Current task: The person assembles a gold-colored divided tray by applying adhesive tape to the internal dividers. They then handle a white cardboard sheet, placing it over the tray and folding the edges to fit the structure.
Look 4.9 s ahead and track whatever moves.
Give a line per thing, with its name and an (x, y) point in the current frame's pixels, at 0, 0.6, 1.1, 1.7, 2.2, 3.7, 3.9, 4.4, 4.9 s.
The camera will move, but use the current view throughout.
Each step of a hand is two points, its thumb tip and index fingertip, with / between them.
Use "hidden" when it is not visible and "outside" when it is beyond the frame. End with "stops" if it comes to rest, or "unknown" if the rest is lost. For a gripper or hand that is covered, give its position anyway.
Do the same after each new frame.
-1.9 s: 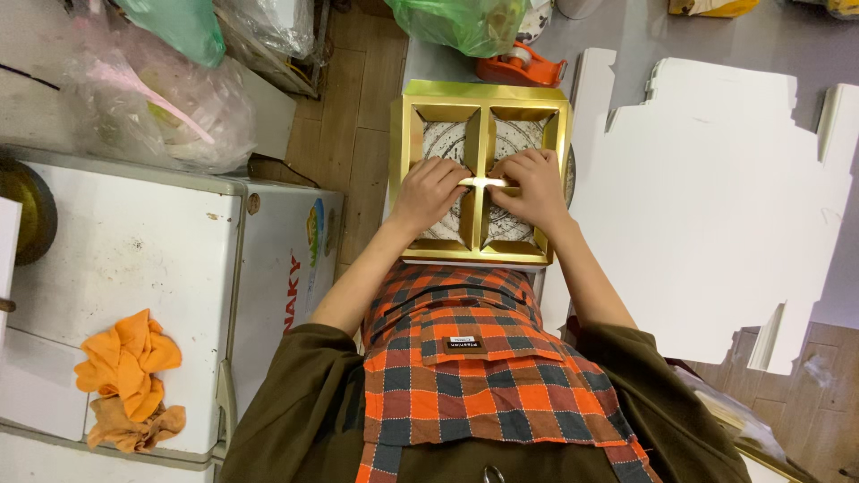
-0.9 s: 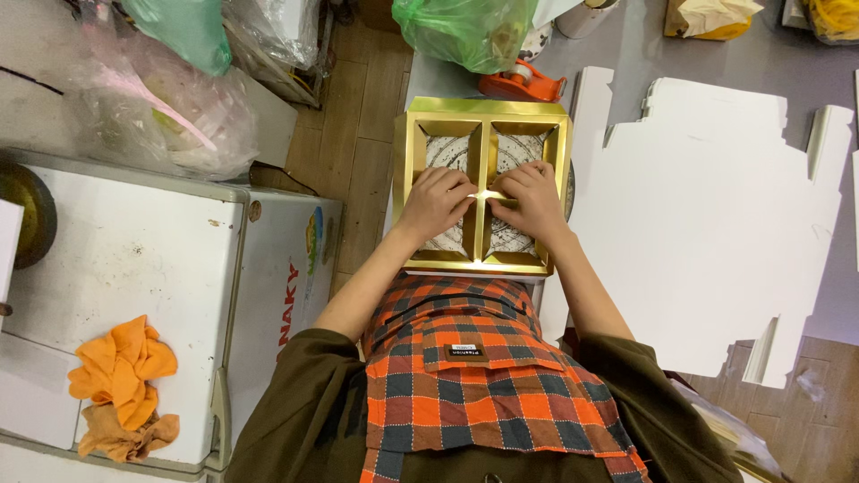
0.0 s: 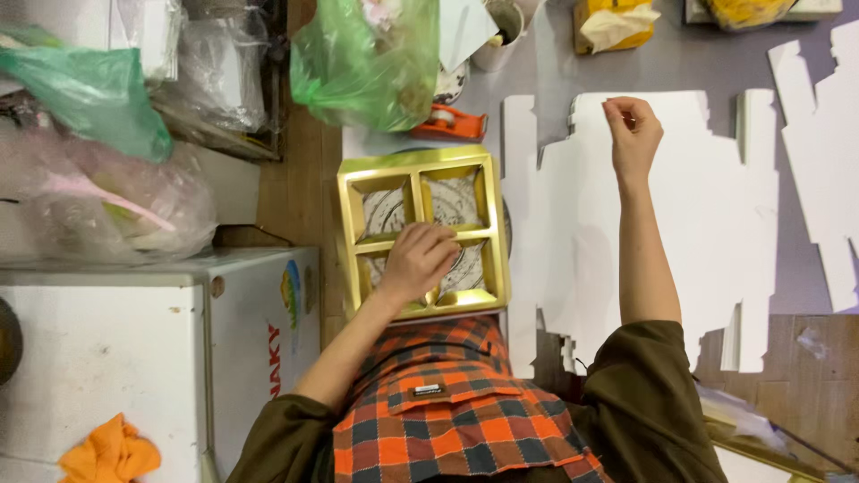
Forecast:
gold four-compartment tray: (423, 235) (459, 202) (459, 202) (459, 202) (428, 262) (420, 253) stops
small piece of clear tape: hidden hidden (649, 3) (682, 43) hidden hidden hidden hidden hidden
left hand: (459, 252)/(457, 246) (567, 199)/(568, 192) (563, 196)/(561, 190) (527, 223)/(527, 215) (406, 273)/(398, 248) (397, 260)/(407, 253) (398, 259)/(406, 252) (415, 258)/(417, 246) (414, 253)/(421, 244)
right hand: (609, 103)/(607, 107) outside (649, 2)/(646, 13) (679, 38)/(677, 48) (475, 237)/(479, 234) (429, 248)/(461, 232) (451, 247)/(483, 238) (451, 260)/(450, 242) (451, 260)/(445, 247)

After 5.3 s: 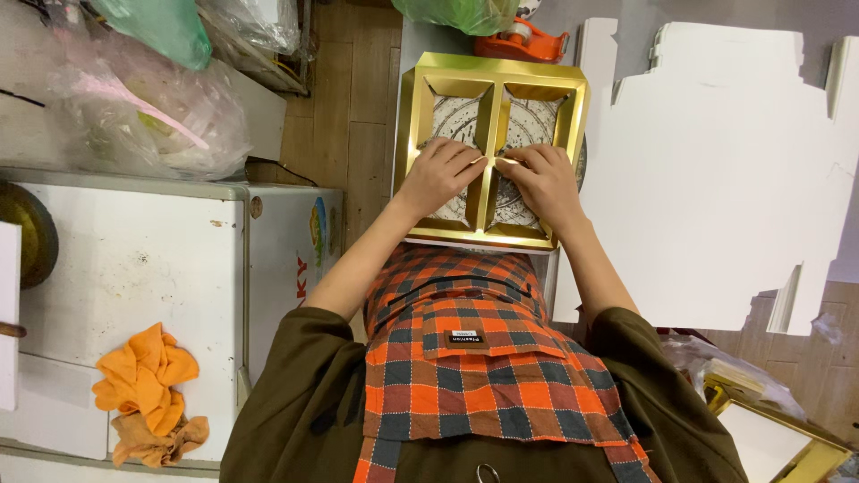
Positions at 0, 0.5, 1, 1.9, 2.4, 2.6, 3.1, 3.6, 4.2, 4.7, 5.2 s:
gold four-compartment tray: (490, 156) (493, 154) (496, 156) (412, 162) (255, 224) (229, 244) (216, 261) (192, 277) (170, 163) (164, 162) (166, 199)
bunch of orange and tan cloths: (148, 392) (148, 392) (148, 392) (148, 392) (148, 392) (148, 392) (148, 392) (148, 392) (148, 392) (108, 349) (125, 366)
left hand: (469, 170)/(480, 159) (408, 145)/(392, 126) (423, 158)/(401, 125) (304, 196)/(273, 160) (169, 245)/(79, 233) (185, 202)/(123, 168) (179, 190)/(162, 177) (147, 228)/(128, 195) (56, 257)/(28, 229) (149, 312)/(124, 299) (185, 263)/(139, 259)
right hand: (512, 171)/(500, 163) (535, 159)/(547, 129) (564, 162)/(596, 121) (517, 164)/(546, 115) (351, 172)/(345, 118) (304, 189)/(285, 144) (252, 190)/(233, 138) (209, 196)/(219, 178) (247, 109)/(242, 84) (213, 113)/(206, 97) (250, 150)/(227, 119)

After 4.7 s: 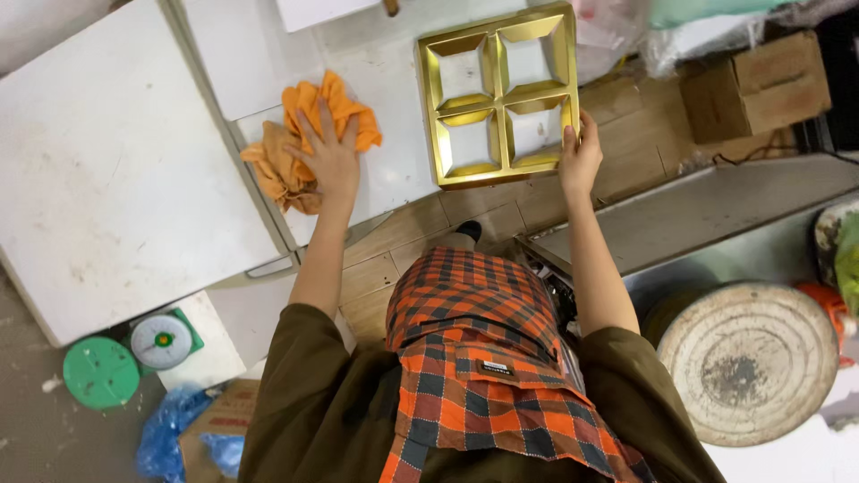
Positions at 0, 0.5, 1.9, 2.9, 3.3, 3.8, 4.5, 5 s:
gold four-compartment tray: (499, 98) (483, 119) stops
white cardboard box sheet with gold underside: hidden hidden outside outside outside outside outside (693, 381)
bunch of orange and tan cloths: (311, 141) (292, 149) stops
left hand: (347, 142)/(351, 117) (426, 171)/(418, 138) outside (749, 442)/(795, 429) (720, 463)/(754, 407) (719, 415)/(812, 338) (703, 298)/(708, 284) (586, 270)/(635, 269)
right hand: (570, 127)/(580, 113) (570, 193)/(593, 167) (587, 470)/outside unknown

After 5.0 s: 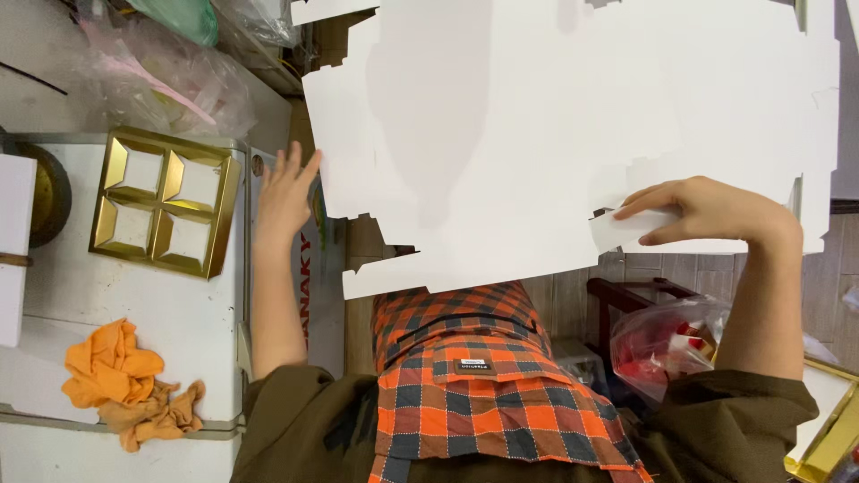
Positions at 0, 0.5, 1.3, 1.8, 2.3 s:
white cardboard box sheet with gold underside: (470, 134) (448, 100) (454, 83) stops
left hand: (314, 190)/(322, 149) (436, 210)/(458, 202) (468, 205)/(449, 139) (463, 209)/(447, 189) (470, 193)/(454, 143)
right hand: (637, 246)/(618, 216) (627, 186)/(626, 159) (484, 198)/(479, 133) (487, 199)/(493, 175) (474, 184)/(476, 138)

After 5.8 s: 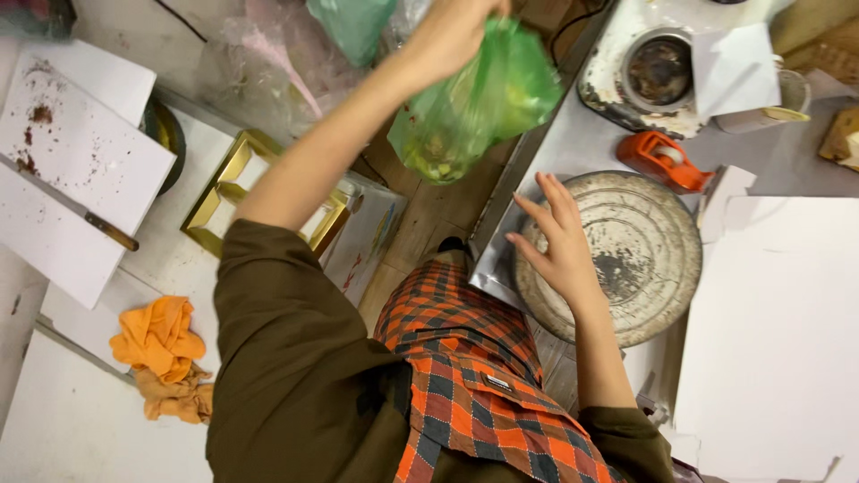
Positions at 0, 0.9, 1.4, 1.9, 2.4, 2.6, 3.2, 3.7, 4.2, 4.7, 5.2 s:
white cardboard box sheet with gold underside: (785, 335) (785, 335) (785, 335) (780, 324) (562, 208) (563, 200) (570, 180) (556, 181) (556, 183) (547, 185) (551, 190)
right hand: (512, 236)/(521, 195) (468, 219)/(473, 184) (587, 272)/(593, 250) (699, 357)/(701, 349) (661, 392)/(651, 366) (606, 314)/(604, 301) (538, 282)/(557, 252) (535, 287)/(552, 242) (546, 293)/(561, 257) (550, 285)/(556, 266) (524, 303)/(546, 264)

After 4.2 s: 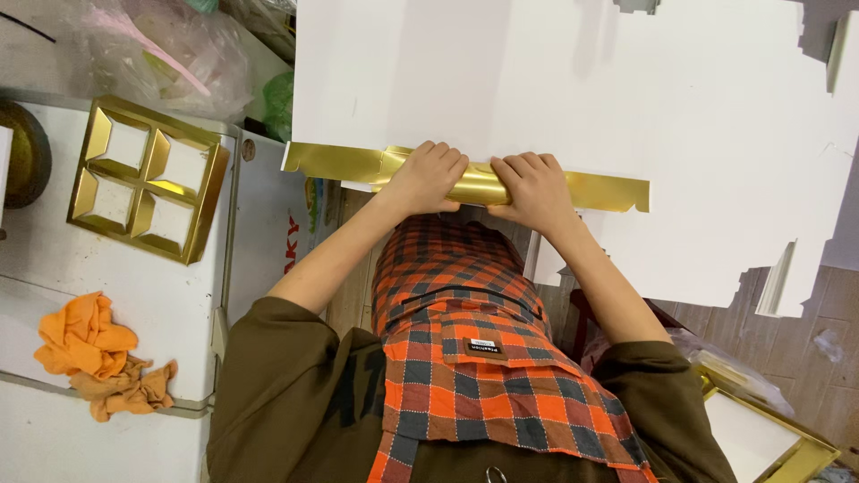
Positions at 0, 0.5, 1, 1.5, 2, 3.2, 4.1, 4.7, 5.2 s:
left hand: (455, 203)/(459, 161) (456, 188)/(448, 180) (456, 220)/(455, 172) (461, 209)/(459, 153) (465, 209)/(457, 160) (472, 211)/(459, 193) (423, 190)/(431, 173) (448, 185)/(442, 169) (446, 169)/(437, 150)
right hand: (491, 204)/(494, 160) (493, 194)/(493, 171) (473, 221)/(481, 172) (485, 215)/(497, 154) (486, 208)/(497, 153) (493, 203)/(500, 179) (496, 202)/(497, 177) (502, 180)/(509, 160) (496, 169)/(513, 151)

